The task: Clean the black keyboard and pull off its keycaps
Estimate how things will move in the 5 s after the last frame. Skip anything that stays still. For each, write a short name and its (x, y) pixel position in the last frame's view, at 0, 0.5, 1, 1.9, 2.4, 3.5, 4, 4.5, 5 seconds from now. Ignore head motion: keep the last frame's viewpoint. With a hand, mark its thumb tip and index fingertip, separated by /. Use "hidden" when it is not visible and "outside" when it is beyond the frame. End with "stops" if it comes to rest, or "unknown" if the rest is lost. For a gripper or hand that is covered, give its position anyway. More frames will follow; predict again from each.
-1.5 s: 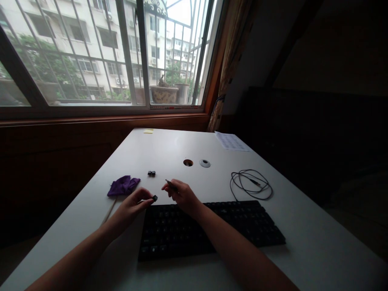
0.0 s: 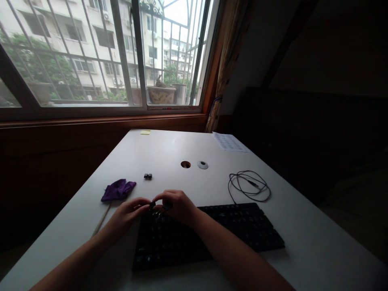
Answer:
wire keycap puller with black handle: (166, 206) (163, 211) (164, 213) (172, 192) (163, 174) (155, 172) (156, 172) (181, 179) (180, 193)
black keycap: (152, 205) (151, 206) (149, 208) (159, 190) (162, 177) (152, 175) stops
left hand: (151, 207)/(153, 207) (148, 207)/(152, 208) (147, 208)/(151, 208) (147, 205)/(150, 204) (147, 210)/(150, 210) (146, 210)/(150, 211) (146, 210)/(150, 211) (148, 216)/(151, 215) (152, 223)/(153, 221)
right hand: (156, 210)/(153, 203) (153, 212)/(152, 206) (152, 213)/(151, 206) (163, 196)/(161, 188) (163, 180)/(162, 177) (155, 178)/(154, 175) (154, 177)/(154, 172) (178, 173)/(175, 184) (172, 193)/(172, 199)

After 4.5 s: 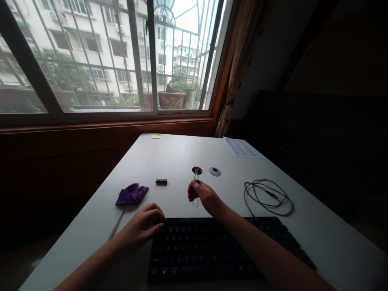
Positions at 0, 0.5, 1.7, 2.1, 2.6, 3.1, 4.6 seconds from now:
wire keycap puller with black handle: (196, 188) (195, 203) (194, 203) (194, 204) (196, 204) (197, 205) (202, 205)
black keycap: hidden hidden (185, 216) (183, 217) (183, 214) (181, 213) (172, 204)
left hand: (163, 225)/(166, 224) (167, 233)/(167, 231) (168, 227)/(168, 227) (167, 217)/(170, 215) (180, 210)/(180, 206) (179, 213)/(180, 208) (173, 207)/(168, 205)
right hand: (193, 181)/(190, 192) (187, 202)/(187, 209) (184, 209)/(184, 214) (184, 211)/(182, 212) (185, 211)/(183, 212) (185, 214)/(182, 211) (191, 204)/(185, 203)

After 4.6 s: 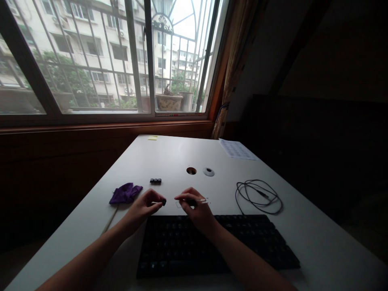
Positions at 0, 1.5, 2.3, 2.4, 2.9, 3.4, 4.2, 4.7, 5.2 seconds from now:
wire keycap puller with black handle: (192, 202) (188, 202) (183, 212) stops
black keycap: (164, 201) (163, 202) (167, 206) (168, 208) stops
left hand: (164, 204)/(160, 203) (164, 203)/(155, 205) (166, 206)/(160, 207) (167, 209)/(161, 209) (167, 209)/(167, 209) (167, 210)/(168, 210) stops
right hand: (181, 201)/(175, 200) (181, 199)/(176, 198) (174, 213)/(170, 207) stops

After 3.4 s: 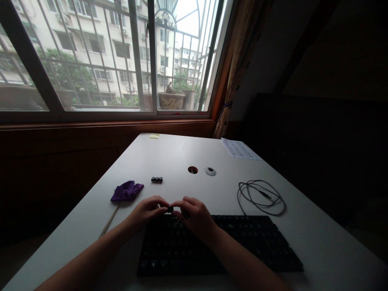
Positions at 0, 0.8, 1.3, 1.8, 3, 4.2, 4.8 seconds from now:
wire keycap puller with black handle: (184, 213) (185, 214) (184, 214) (185, 213) (185, 186) (170, 173) (169, 173)
black keycap: (170, 209) (170, 210) (170, 211) (171, 209) (179, 191) (165, 180) (165, 179)
left hand: (168, 209)/(169, 209) (167, 211)/(169, 211) (168, 211)/(170, 210) (167, 209)/(170, 210) (151, 188)/(149, 181) stops
right hand: (176, 212)/(171, 207) (174, 214)/(171, 209) (175, 214)/(172, 209) (175, 213)/(172, 208) (181, 194)/(180, 191) (166, 181)/(166, 177) (167, 181)/(166, 179)

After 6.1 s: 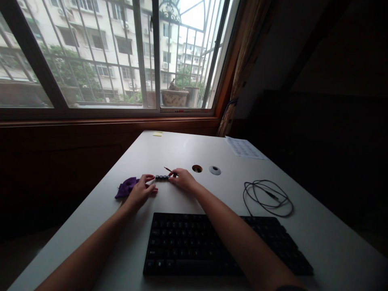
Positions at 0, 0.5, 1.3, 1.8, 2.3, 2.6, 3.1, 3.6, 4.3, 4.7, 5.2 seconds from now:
wire keycap puller with black handle: (173, 172) (172, 173) (173, 173) (173, 173) (173, 173) (173, 173) (187, 165) (233, 204) (243, 208) stops
left hand: (156, 184)/(154, 178) (157, 184)/(154, 178) (157, 184)/(154, 179) (157, 184)/(154, 179) (157, 185)/(154, 179) (157, 185)/(154, 178) (156, 184)/(154, 178) (151, 175)/(152, 174) (158, 180)/(157, 177) stops
right hand: (170, 179)/(169, 176) (170, 180)/(169, 177) (170, 180)/(169, 177) (170, 179)/(169, 177) (170, 179)/(168, 177) (169, 179)/(168, 176) (182, 166)/(180, 170) (227, 205)/(223, 208) (237, 207)/(231, 208) stops

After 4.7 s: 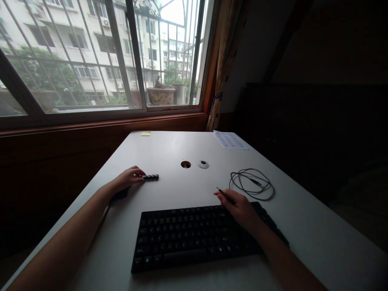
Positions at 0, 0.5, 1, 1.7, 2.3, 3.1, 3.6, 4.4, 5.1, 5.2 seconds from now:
left hand: (146, 180)/(146, 178) (146, 180)/(145, 178) (146, 179)/(145, 178) (147, 180)/(147, 175) (156, 180)/(156, 176) stops

